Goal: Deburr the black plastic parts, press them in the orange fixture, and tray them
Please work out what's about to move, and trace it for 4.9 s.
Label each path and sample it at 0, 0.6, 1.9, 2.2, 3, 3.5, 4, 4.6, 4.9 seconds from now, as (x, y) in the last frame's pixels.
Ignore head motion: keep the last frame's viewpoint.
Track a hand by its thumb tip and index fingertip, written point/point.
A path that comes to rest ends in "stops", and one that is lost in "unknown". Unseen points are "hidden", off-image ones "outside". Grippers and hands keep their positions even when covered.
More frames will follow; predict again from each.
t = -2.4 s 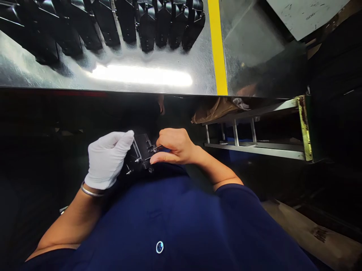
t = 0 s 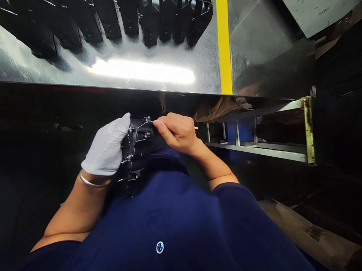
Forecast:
black plastic part: (136, 154) (138, 152) (138, 156) (138, 154) (135, 147) (116, 113) (109, 122) (114, 131) (115, 130)
thin metal deburring knife: (173, 125) (173, 127) (173, 133) (173, 139) (175, 125) (177, 109) (165, 125) (168, 135) (166, 136)
left hand: (131, 115)/(139, 125) (131, 118)/(133, 134) (134, 124)/(140, 130) (134, 124)/(138, 136) (127, 126)/(127, 134) (131, 123)/(125, 115) (111, 127)/(112, 121) (114, 138)/(119, 133) (109, 137)/(116, 132)
right hand: (154, 126)/(153, 128) (160, 127)/(157, 130) (154, 133)/(160, 140) (159, 140)/(162, 147) (167, 140)/(162, 147) (154, 110)/(150, 111) (145, 127)/(143, 125) (137, 147)/(132, 125) (134, 146)/(137, 138)

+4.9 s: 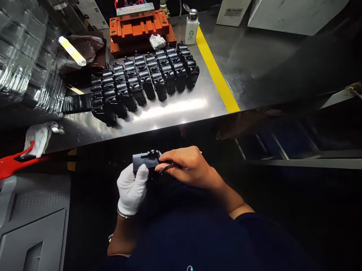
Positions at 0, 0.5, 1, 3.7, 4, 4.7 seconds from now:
black plastic part: (147, 161) (144, 163) (140, 162) hidden hidden (154, 151)
thin metal deburring knife: (179, 161) (185, 153) (172, 156) (184, 151) (184, 154) (195, 157)
left hand: (143, 167)/(147, 163) (135, 164)/(145, 161) (142, 163)/(141, 164) unknown
right hand: (158, 171)/(159, 165) (170, 152)/(180, 157) (171, 155)/(163, 158) (175, 150)/(173, 153) (175, 151)/(173, 155) (180, 159)/(179, 150)

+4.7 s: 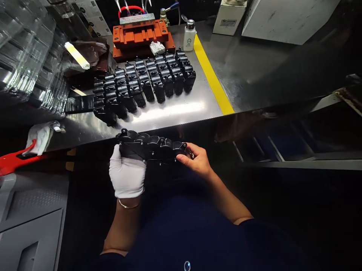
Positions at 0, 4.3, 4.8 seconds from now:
black plastic part: (152, 148) (108, 99) (108, 99)
thin metal deburring knife: (191, 154) (82, 123) (82, 123)
red air blow gun: (14, 162) (48, 204) (306, 89)
left hand: (117, 145)/(125, 133) (108, 171)/(103, 163) (93, 100)/(80, 95)

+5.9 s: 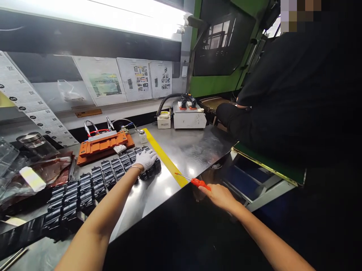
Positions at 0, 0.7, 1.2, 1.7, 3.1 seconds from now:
red air blow gun: (199, 184) (220, 196) (224, 195) (201, 240) hidden
black plastic part: (152, 163) (161, 176) (156, 188) outside outside
left hand: (156, 156)/(157, 155) (170, 173)/(167, 176) (160, 186)/(156, 176) (122, 266)/(123, 266) outside
right hand: (199, 185)/(207, 197) (223, 199)/(233, 218) (225, 197)/(232, 214) (204, 244)/(216, 265) unknown

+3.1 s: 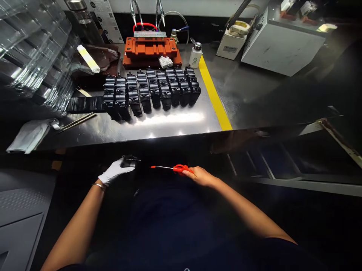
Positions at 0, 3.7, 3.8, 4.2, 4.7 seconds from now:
red air blow gun: hidden (206, 179) (199, 176) (173, 167) hidden
black plastic part: (130, 164) (239, 96) stops
black plastic part: (192, 85) hidden hidden (132, 178) (133, 171)

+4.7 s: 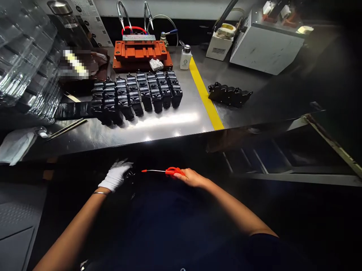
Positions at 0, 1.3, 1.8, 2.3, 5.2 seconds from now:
red air blow gun: hidden (171, 168) (180, 178) (204, 173) (168, 174)
black plastic part: (128, 175) (137, 176) (127, 173) (193, 105) (201, 99)
black plastic part: (174, 88) (174, 88) (174, 88) (174, 88) (123, 181)
left hand: (131, 174)/(133, 168) (142, 163)/(134, 161) (135, 168)/(132, 165) (207, 102)/(199, 93) (127, 169)/(131, 166)

